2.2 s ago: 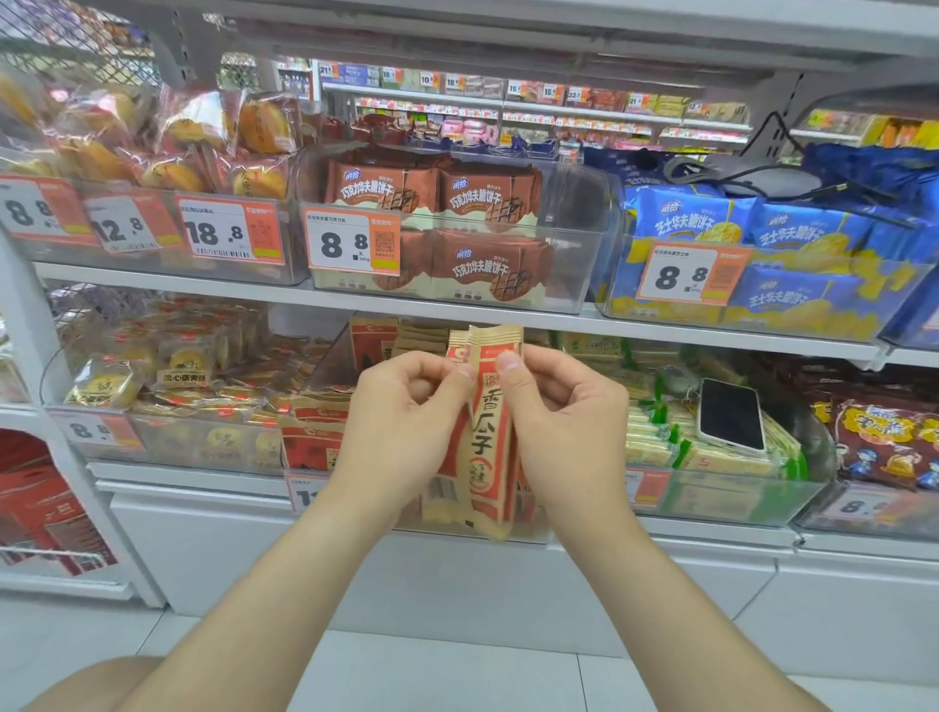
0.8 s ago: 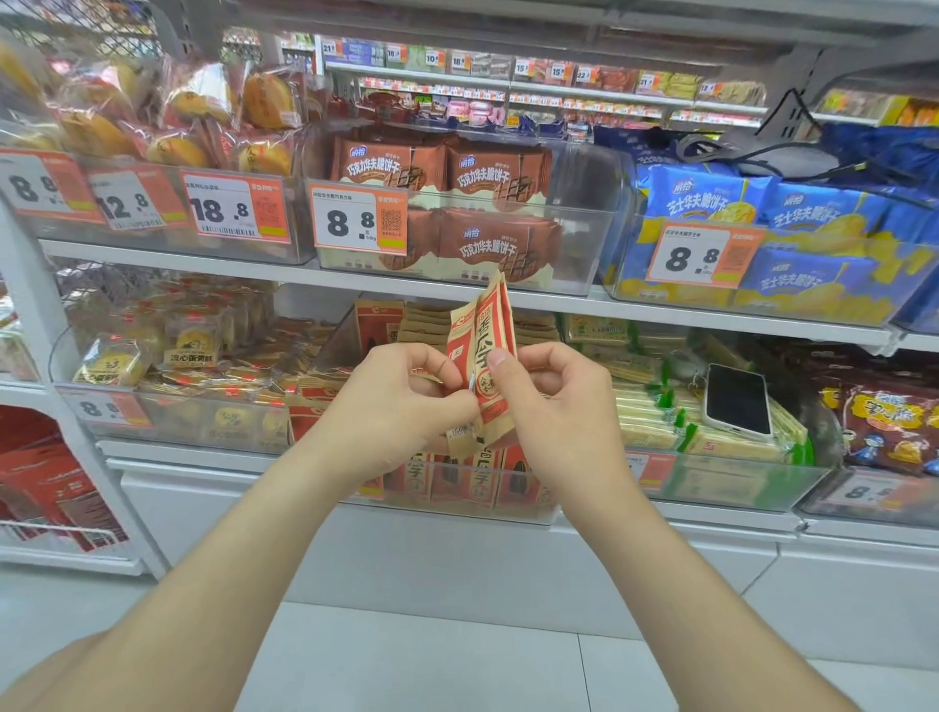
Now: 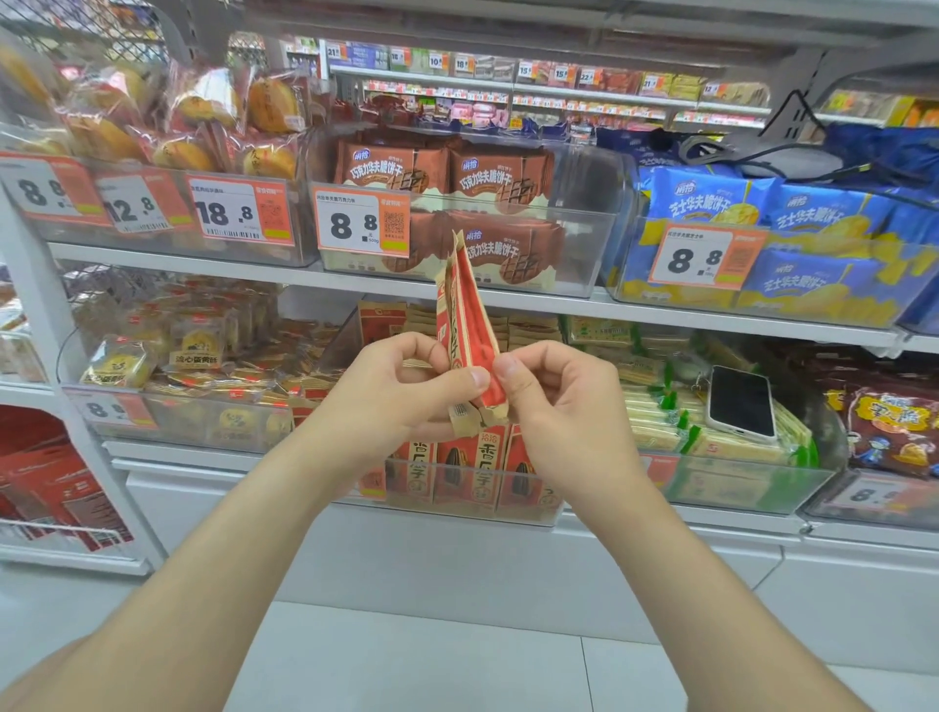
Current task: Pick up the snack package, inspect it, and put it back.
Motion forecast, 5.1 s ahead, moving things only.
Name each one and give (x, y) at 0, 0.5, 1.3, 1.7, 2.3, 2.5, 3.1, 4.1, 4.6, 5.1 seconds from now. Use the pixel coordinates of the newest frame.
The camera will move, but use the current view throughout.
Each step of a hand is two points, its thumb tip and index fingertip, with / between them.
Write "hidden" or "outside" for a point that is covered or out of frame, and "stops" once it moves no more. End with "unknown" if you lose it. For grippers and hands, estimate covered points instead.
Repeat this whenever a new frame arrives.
red and tan sunflower seed packet: (468, 335) (497, 412) (471, 372) (423, 328) (364, 335) (362, 336) (364, 359) hidden hidden hidden
red and tan sunflower seed packet: (381, 324) (381, 324) (381, 324) (381, 324) (381, 324) (381, 324) (381, 324) (374, 333) (370, 338) (421, 302)
left hand: (478, 376)/(449, 373) (491, 475)/(478, 405) (447, 364)/(471, 359) (337, 293)/(372, 311) (316, 360)/(324, 391) (316, 362)/(332, 382) (315, 360)/(337, 377) (326, 371)/(334, 383) (306, 350)/(314, 366) (371, 260)/(386, 276)
right hand: (502, 361)/(493, 375) (533, 326)/(518, 332) (510, 345)/(522, 333) (433, 325)/(440, 307) (373, 333)/(369, 313) (377, 333)/(374, 316) (397, 347)/(379, 359) (374, 344)/(365, 340) (379, 348)/(358, 353) (421, 245)/(423, 239)

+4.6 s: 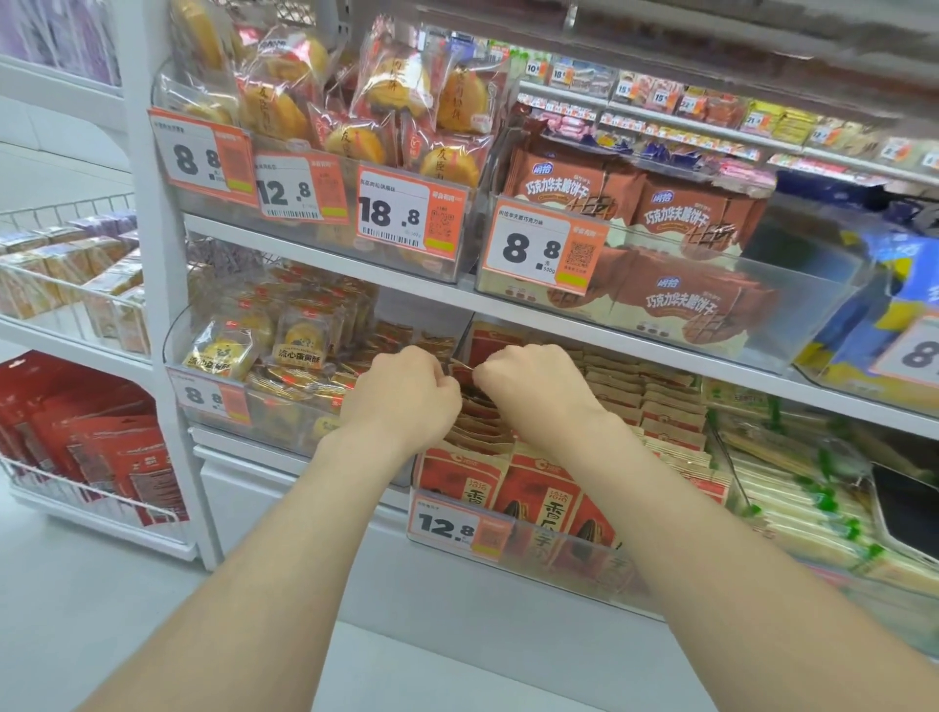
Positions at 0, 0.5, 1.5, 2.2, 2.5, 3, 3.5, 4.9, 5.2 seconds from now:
red and tan sunflower seed packet: (491, 367) (603, 353) (677, 491) (642, 384) (693, 383) (667, 379) (656, 362) (654, 490) (682, 498)
left hand: (443, 378)/(446, 397) (606, 312)/(604, 329) (730, 412)/(743, 451) (674, 352)/(668, 376) (747, 428)/(728, 461) (699, 428)/(687, 429) (674, 411)/(668, 388) (664, 409)/(668, 389) (790, 460)/(715, 446)
right hand: (517, 387)/(495, 389) (674, 304)/(678, 298) (767, 404)/(730, 420) (707, 434)/(706, 430) (776, 410)/(748, 463) (757, 411)/(721, 458) (733, 466)/(778, 389) (745, 438)/(712, 459) (774, 424)/(756, 470)

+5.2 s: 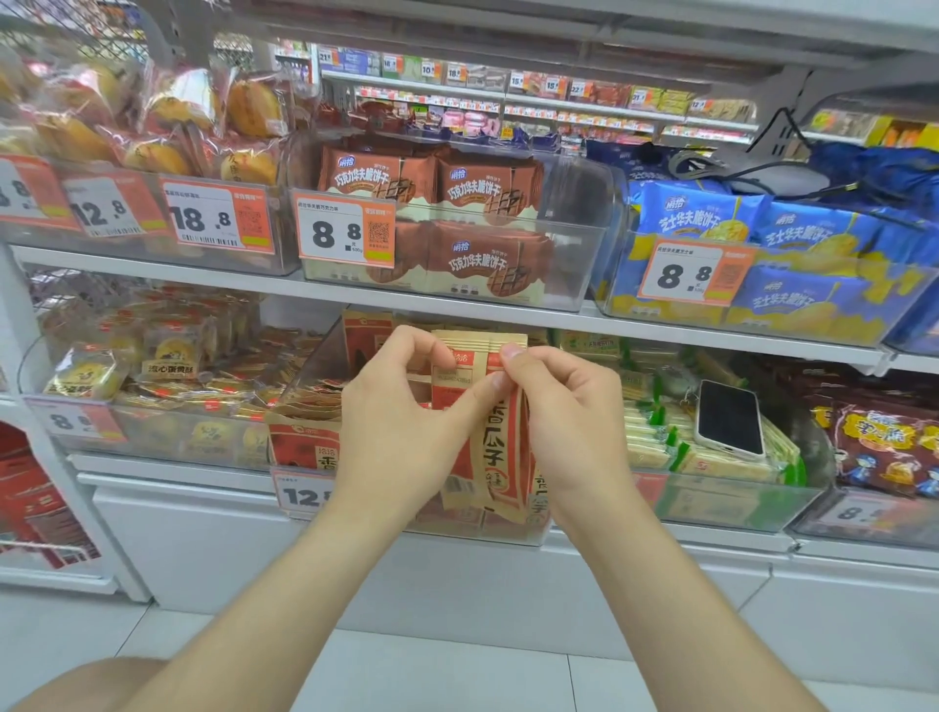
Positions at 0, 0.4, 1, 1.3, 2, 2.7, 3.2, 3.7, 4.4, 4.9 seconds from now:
red and tan sunflower seed packet: (481, 426) (491, 401) (436, 389) (470, 405) (472, 374) (459, 339) (464, 349) (493, 373) (458, 404) (497, 436)
left hand: (508, 369)/(458, 369) (482, 368)/(483, 369) (433, 344)/(403, 372) (482, 401)/(448, 430) (467, 411)/(457, 415) (467, 385)/(451, 384) (470, 363)/(452, 391) (500, 408)/(461, 391) (448, 348)/(459, 374) (474, 413)/(512, 410)
right hand: (509, 345)/(494, 384) (528, 336)/(525, 384) (451, 398)/(442, 397) (493, 376)/(480, 420) (488, 360)/(476, 390) (492, 366)/(491, 394) (479, 371)/(467, 402) (504, 331)/(504, 351) (468, 368)/(461, 389) (527, 331)/(516, 364)

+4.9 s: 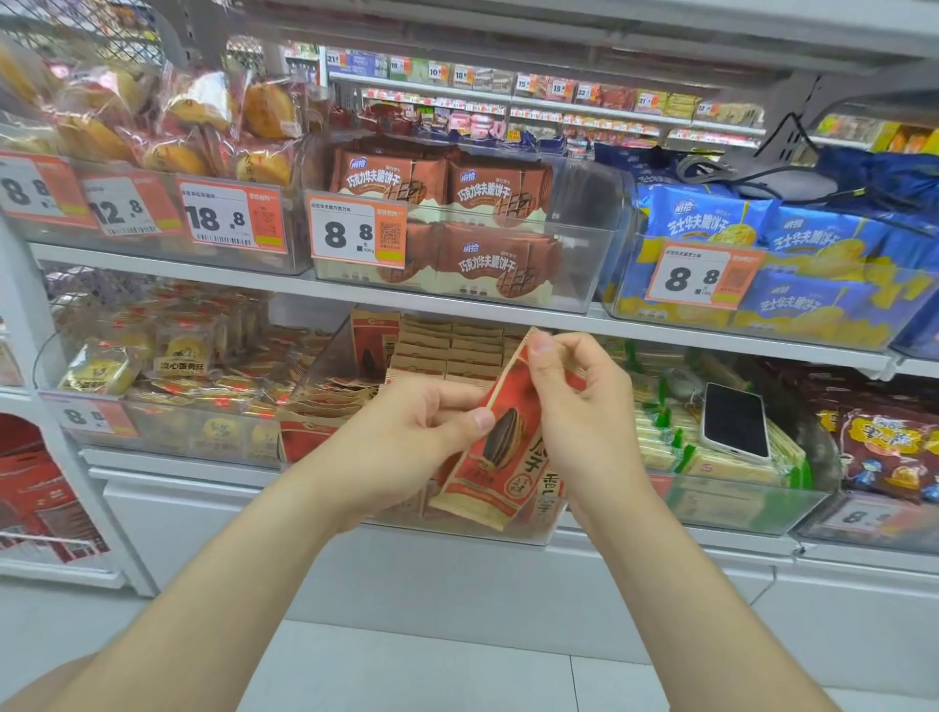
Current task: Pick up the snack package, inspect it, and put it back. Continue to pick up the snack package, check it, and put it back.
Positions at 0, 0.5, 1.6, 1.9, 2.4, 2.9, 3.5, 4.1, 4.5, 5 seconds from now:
red and tan sunflower seed packet: (506, 435) (474, 408) (349, 350) (347, 364) hidden hidden hidden hidden hidden hidden
red and tan sunflower seed packet: (374, 341) (374, 341) (374, 341) (374, 341) hidden hidden (335, 340) (449, 359) (474, 406) (496, 408)
left hand: (484, 411)/(521, 409) (441, 381)/(481, 377) (294, 378)/(303, 366) (296, 377)/(303, 365) (292, 377)/(305, 364) (294, 376)/(306, 362) (288, 381)/(306, 375) (404, 305)/(425, 335) (465, 316)/(476, 341) (501, 332)/(517, 353)
right hand: (537, 332)/(525, 364) (533, 336)/(520, 343) (387, 352)/(360, 330) (370, 368)/(366, 368) (350, 335)/(353, 342) (369, 344)/(357, 333) (361, 346)/(335, 325) (476, 290)/(478, 254) (495, 319)/(488, 345) (523, 325)/(502, 349)

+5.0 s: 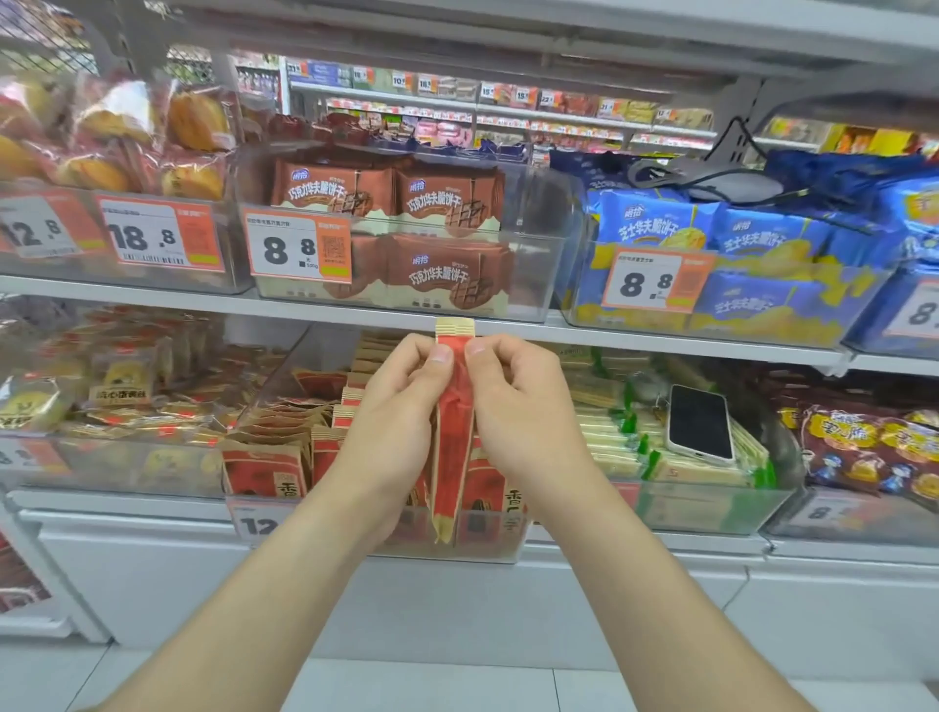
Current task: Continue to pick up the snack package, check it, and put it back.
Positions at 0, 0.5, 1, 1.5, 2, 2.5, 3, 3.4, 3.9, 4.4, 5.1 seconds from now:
red and tan sunflower seed packet: (452, 426) (450, 338) (448, 354) (431, 375) (420, 434) (411, 408) (439, 385) (438, 379) (436, 374) (430, 386) (411, 422)
left hand: (448, 348)/(465, 369) (445, 341)/(450, 364) (439, 367)/(464, 400) (408, 379)/(429, 414) (394, 356)/(423, 381) (370, 337)/(407, 372) (430, 352)/(451, 370) (425, 348)/(449, 359) (457, 417)/(401, 402) (438, 440)/(403, 416) (414, 370)/(384, 399)
right hand: (473, 339)/(451, 366) (453, 329)/(466, 359) (466, 341)/(481, 394) (435, 377)/(452, 349) (436, 379)/(418, 384) (431, 371)/(418, 392) (485, 342)/(452, 391) (486, 340)/(455, 372) (463, 359)/(459, 356) (438, 378)/(450, 398) (434, 440)/(430, 417)

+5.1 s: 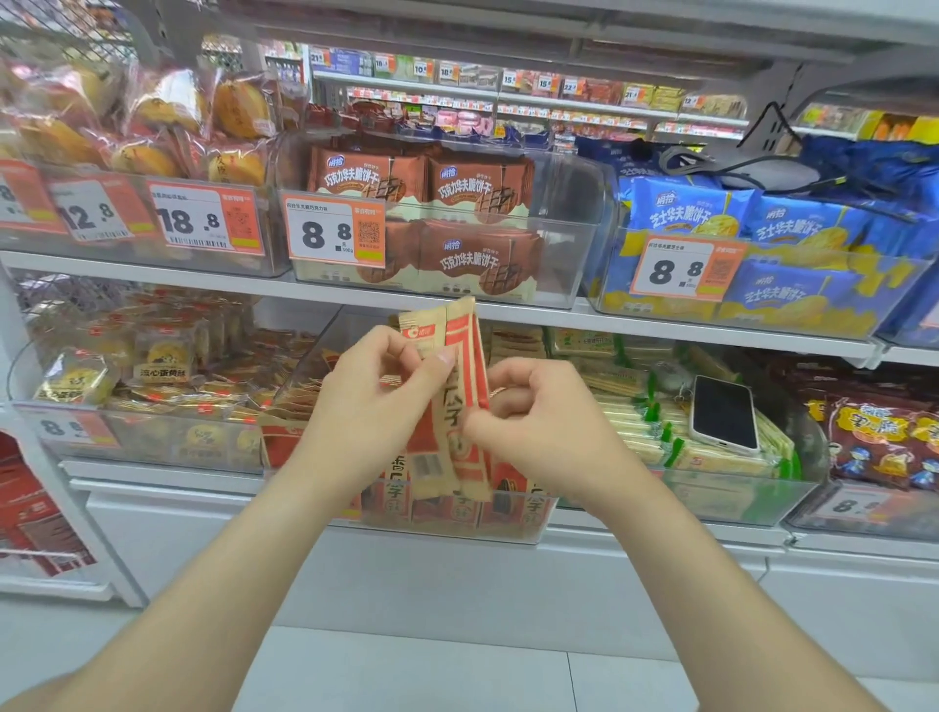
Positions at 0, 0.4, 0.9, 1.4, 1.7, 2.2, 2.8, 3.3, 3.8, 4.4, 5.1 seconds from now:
red and tan sunflower seed packet: (448, 399) (453, 442) (449, 426) (467, 421) (430, 373) (460, 318) (486, 386) (497, 406) (439, 378) (423, 389) (325, 329)
left hand: (449, 351)/(419, 378) (452, 366)/(429, 392) (434, 342)/(434, 382) (459, 350)/(479, 374) (403, 310)/(427, 362) (480, 366)/(480, 408) (459, 402)/(437, 387) (471, 398)/(498, 373) (403, 342)/(431, 346) (406, 333)/(398, 385) (285, 456)/(299, 384)
right hand: (467, 418)/(463, 397) (472, 368)/(450, 404) (477, 354)/(455, 398) (483, 349)/(468, 372) (439, 424)/(459, 408) (488, 340)/(486, 385) (484, 345)/(518, 315) (538, 320)/(502, 332) (474, 353)/(466, 366) (456, 352)/(470, 328) (359, 344)/(326, 303)

